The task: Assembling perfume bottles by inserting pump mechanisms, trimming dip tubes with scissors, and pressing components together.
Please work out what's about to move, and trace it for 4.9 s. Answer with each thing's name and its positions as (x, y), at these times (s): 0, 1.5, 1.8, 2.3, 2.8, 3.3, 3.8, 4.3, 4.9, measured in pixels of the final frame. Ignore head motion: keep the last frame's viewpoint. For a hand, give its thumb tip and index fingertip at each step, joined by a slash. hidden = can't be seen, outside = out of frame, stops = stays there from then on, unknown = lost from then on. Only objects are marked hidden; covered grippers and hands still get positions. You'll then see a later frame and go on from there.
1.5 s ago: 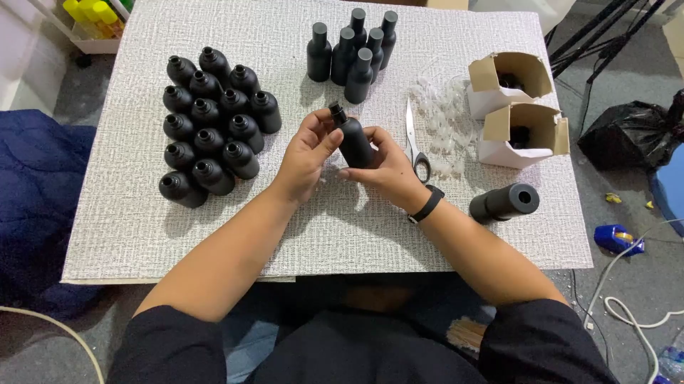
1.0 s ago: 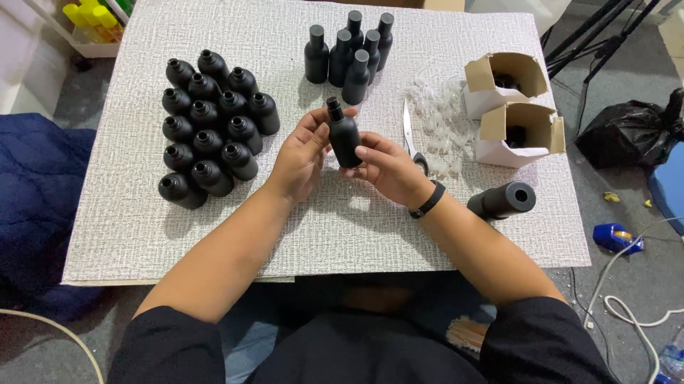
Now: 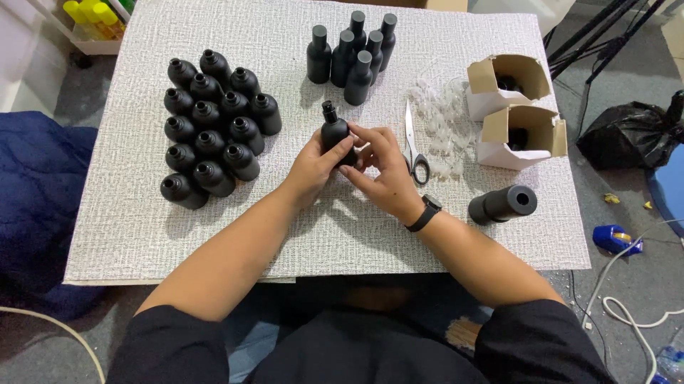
matte black perfume bottle: (337, 138) (337, 136) (336, 135) (338, 134) (358, 118) (348, 131) (348, 133) (340, 122) (335, 122)
black bottle cap: hidden hidden hidden hidden (427, 79) (393, 85) (384, 98) (376, 107) (375, 115)
left hand: (355, 139)/(353, 133) (356, 146)/(347, 142) (355, 146)/(345, 142) (356, 145)/(348, 141) (377, 126)/(359, 120) (368, 142)/(358, 126) (368, 146)/(358, 127) (361, 136)/(347, 103) (356, 134)/(333, 108)
right hand: (342, 166)/(351, 123) (511, 83)/(493, 62) (510, 87)/(494, 67) (510, 80)/(509, 58) (444, 79)/(435, 62) (404, 87)/(404, 65) (393, 101)/(393, 83) (379, 110)/(382, 94) (377, 114)/(372, 102)

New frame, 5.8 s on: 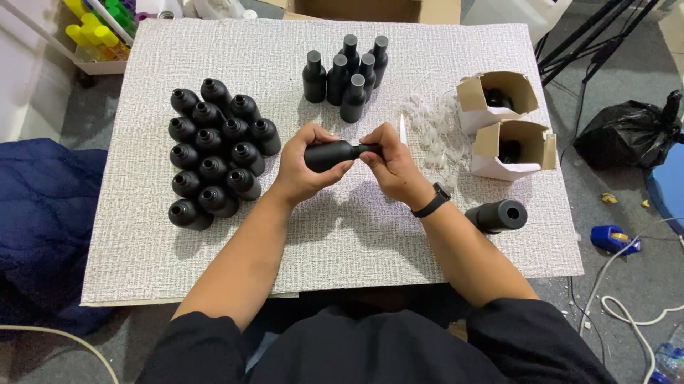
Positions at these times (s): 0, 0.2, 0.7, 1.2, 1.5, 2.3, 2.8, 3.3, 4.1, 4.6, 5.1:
matte black perfume bottle: (331, 155) (332, 154) (325, 154) (328, 157) (329, 158) (331, 156) (338, 142) (351, 133) (346, 134) stops
black bottle cap: (371, 150) (371, 150) (364, 153) (366, 160) (365, 161) (365, 158) (368, 130) (361, 112) (337, 103) (331, 110) (335, 105)
left hand: (352, 165)/(330, 144) (352, 165)/(330, 144) (343, 165)/(326, 141) (346, 173)/(329, 147) (346, 173)/(330, 148) (348, 170)/(332, 146) (340, 145)/(335, 130) (344, 146)/(338, 123) (339, 138)/(334, 119) (349, 141)/(341, 121) (338, 140)/(330, 117)
right hand: (365, 150)/(366, 142) (366, 149)/(367, 141) (376, 147)/(361, 141) (374, 155)/(367, 148) (374, 156)/(365, 148) (374, 153)/(363, 146) (386, 124)/(366, 120) (354, 148)/(359, 119) (365, 136)/(354, 120) (353, 147)/(363, 117) (356, 140)/(352, 130)

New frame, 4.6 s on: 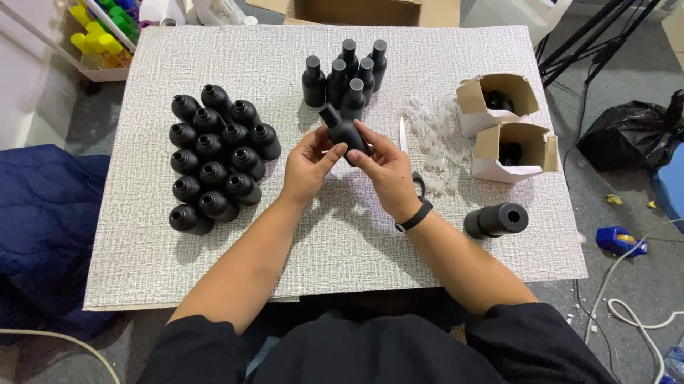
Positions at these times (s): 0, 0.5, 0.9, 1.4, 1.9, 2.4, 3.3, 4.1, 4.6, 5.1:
matte black perfume bottle: (347, 139) (344, 140) (349, 145) (353, 149) (349, 149) (347, 152) (349, 149) (364, 133) stops
black bottle cap: (330, 115) (334, 111) (346, 115) (341, 121) (335, 125) (333, 122) (332, 125) (331, 129) stops
left hand: (348, 146)/(341, 127) (338, 145)/(329, 122) (343, 148)/(339, 125) (345, 149)/(340, 126) (349, 148)/(340, 124) (335, 144)/(335, 120) (341, 147)/(333, 121) (331, 139)/(331, 126) (337, 143)/(335, 131) (340, 144)/(334, 122)
right hand: (353, 152)/(362, 122) (355, 145)/(352, 135) (354, 151)/(358, 143) (366, 142)/(353, 130) (347, 158)/(351, 138) (367, 140)/(336, 165) (347, 159)/(344, 142) (377, 133)/(378, 118) (380, 134)/(386, 110) (393, 124)/(389, 104)

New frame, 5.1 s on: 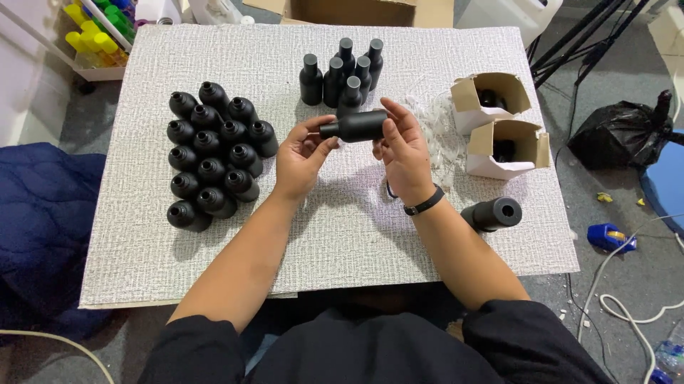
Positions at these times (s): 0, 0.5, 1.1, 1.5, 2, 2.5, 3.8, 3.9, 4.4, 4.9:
left hand: (337, 140)/(332, 119) (341, 141)/(333, 122) (340, 141)/(332, 126) (341, 141)/(331, 120) (331, 136)/(327, 120) (331, 135)/(327, 117) (322, 132)/(321, 123) (322, 131)/(321, 121) (327, 131)/(328, 119) (330, 134)/(326, 127)
right hand: (390, 120)/(386, 101) (382, 123)/(378, 104) (382, 124)/(375, 108) (379, 127)/(376, 109) (378, 129)/(363, 115) (381, 127)/(364, 123) (360, 139)/(360, 121) (370, 132)/(357, 128) (371, 133)/(362, 124) (365, 135)/(365, 115)

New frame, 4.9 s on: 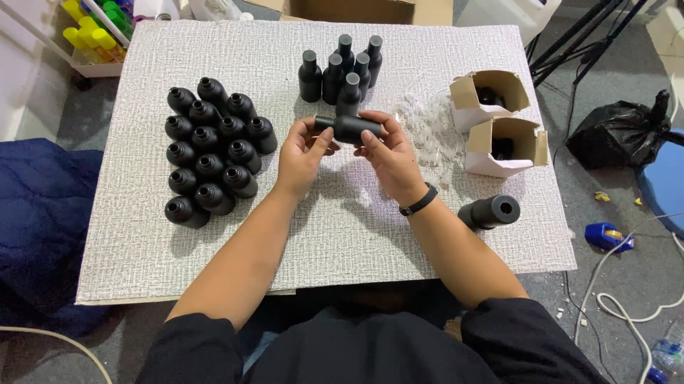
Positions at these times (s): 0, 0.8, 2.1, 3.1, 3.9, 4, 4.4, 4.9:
matte black perfume bottle: (355, 130) (362, 147) (351, 138) (350, 153) (350, 148) (349, 147) (329, 130) (339, 136)
black bottle cap: (324, 124) (332, 146) (335, 110) (365, 123) (366, 119) (363, 117) (359, 115) (371, 133)
left hand: (329, 130)/(324, 123) (336, 142)/(344, 159) (344, 140)/(333, 126) (339, 139)/(361, 137) (353, 153)/(351, 134) (351, 151)/(348, 131) (340, 147)/(324, 113) (348, 155)/(333, 117)
right hand: (364, 131)/(363, 111) (372, 128)/(367, 128) (367, 134)/(356, 124) (326, 174)/(369, 106) (329, 166)/(369, 105) (326, 168)/(369, 103) (372, 132)/(372, 113) (373, 128)/(364, 123)

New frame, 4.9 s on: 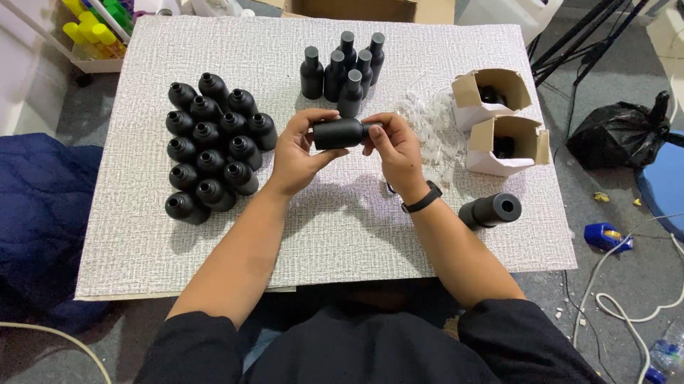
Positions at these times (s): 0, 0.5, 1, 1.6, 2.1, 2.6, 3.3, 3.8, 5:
black bottle cap: (373, 130) (372, 128) (368, 124) (371, 124) (368, 124) (368, 123) (366, 124) (368, 127) (352, 113)
left hand: (349, 152)/(334, 114) (346, 147)/(329, 109) (339, 139)/(325, 111) (346, 146)/(327, 113) (350, 150)/(332, 119) (350, 149)/(333, 119) (346, 146)/(329, 116) (351, 148)/(334, 121) (357, 151)/(344, 133)

